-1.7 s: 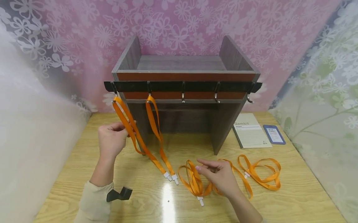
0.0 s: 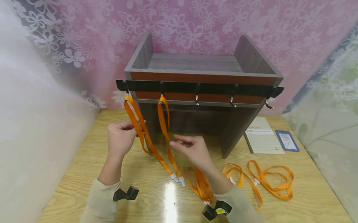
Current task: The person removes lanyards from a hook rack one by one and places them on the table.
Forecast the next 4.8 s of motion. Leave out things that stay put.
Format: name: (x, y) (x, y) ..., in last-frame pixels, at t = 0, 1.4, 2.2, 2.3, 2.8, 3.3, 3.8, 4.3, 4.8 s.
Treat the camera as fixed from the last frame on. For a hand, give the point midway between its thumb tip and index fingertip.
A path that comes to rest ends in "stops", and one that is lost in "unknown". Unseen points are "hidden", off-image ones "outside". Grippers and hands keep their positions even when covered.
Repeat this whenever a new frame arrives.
orange lanyard with white clip: (168, 141) (174, 134) (186, 149) (184, 152) (179, 164) (181, 167) (179, 173) (179, 179) (179, 183)
right hand: (175, 140) (179, 145) (190, 156) (188, 158) (184, 166) (187, 168) (183, 169) (181, 172) (180, 176)

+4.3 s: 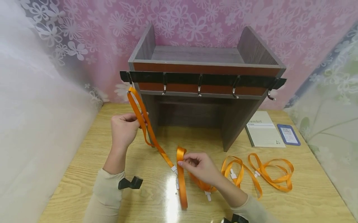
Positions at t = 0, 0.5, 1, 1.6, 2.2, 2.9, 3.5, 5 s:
left hand: (150, 116) (150, 116) (150, 116) (150, 116) (150, 116) (150, 116) (150, 116) (151, 127)
right hand: (183, 164) (182, 168) (182, 172) (186, 163) (205, 146) (235, 136) (249, 127) (244, 122)

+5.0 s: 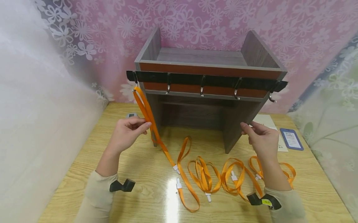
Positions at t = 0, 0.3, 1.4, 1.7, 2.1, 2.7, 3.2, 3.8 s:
orange lanyard with white clip: (153, 125) (154, 125) (152, 118) (139, 108) (127, 111) (135, 151) (136, 160) (142, 168)
left hand: (154, 126) (157, 124) (153, 117) (142, 113) (132, 119) (138, 151) (140, 159) (149, 167)

